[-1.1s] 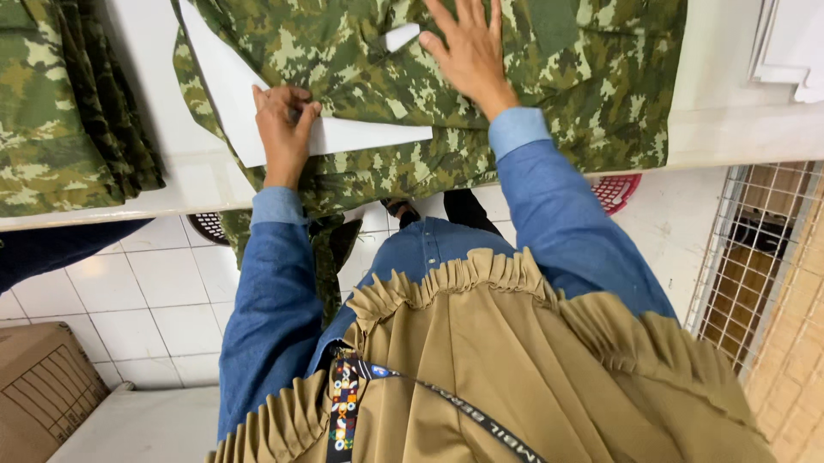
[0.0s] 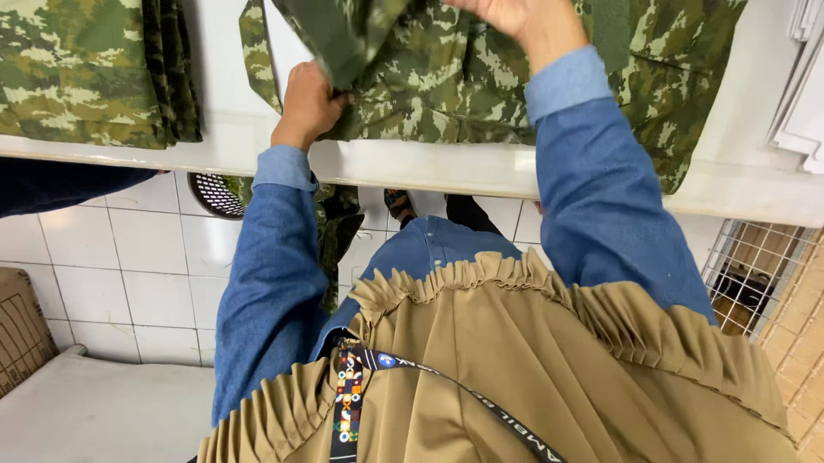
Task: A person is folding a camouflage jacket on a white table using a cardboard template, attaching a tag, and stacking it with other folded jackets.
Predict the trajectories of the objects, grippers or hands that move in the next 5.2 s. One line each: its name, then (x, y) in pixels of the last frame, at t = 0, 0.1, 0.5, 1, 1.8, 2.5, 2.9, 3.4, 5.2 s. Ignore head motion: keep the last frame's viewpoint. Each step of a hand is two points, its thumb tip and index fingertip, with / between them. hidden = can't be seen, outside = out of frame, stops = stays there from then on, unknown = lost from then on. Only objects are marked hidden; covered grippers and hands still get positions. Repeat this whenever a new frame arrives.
camouflage jacket: (457, 71) (454, 71) (452, 62) (491, 45) (494, 62) (457, 87) (463, 66) (462, 45) (465, 63)
left hand: (347, 105)/(334, 90) (353, 103)/(339, 106) (354, 106)/(340, 106) (448, 74)/(455, 61) (436, 66)/(430, 68) (440, 95)/(445, 78) (461, 111)/(402, 45) (348, 87)/(323, 66) (327, 55)/(325, 61)

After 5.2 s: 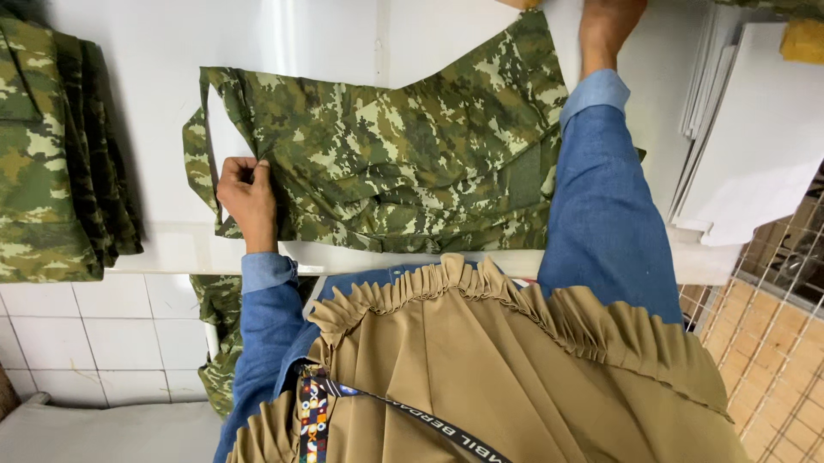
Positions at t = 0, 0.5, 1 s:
camouflage jacket: (393, 161) (376, 179) (357, 187)
small clear clip: hidden (388, 104) (249, 169)

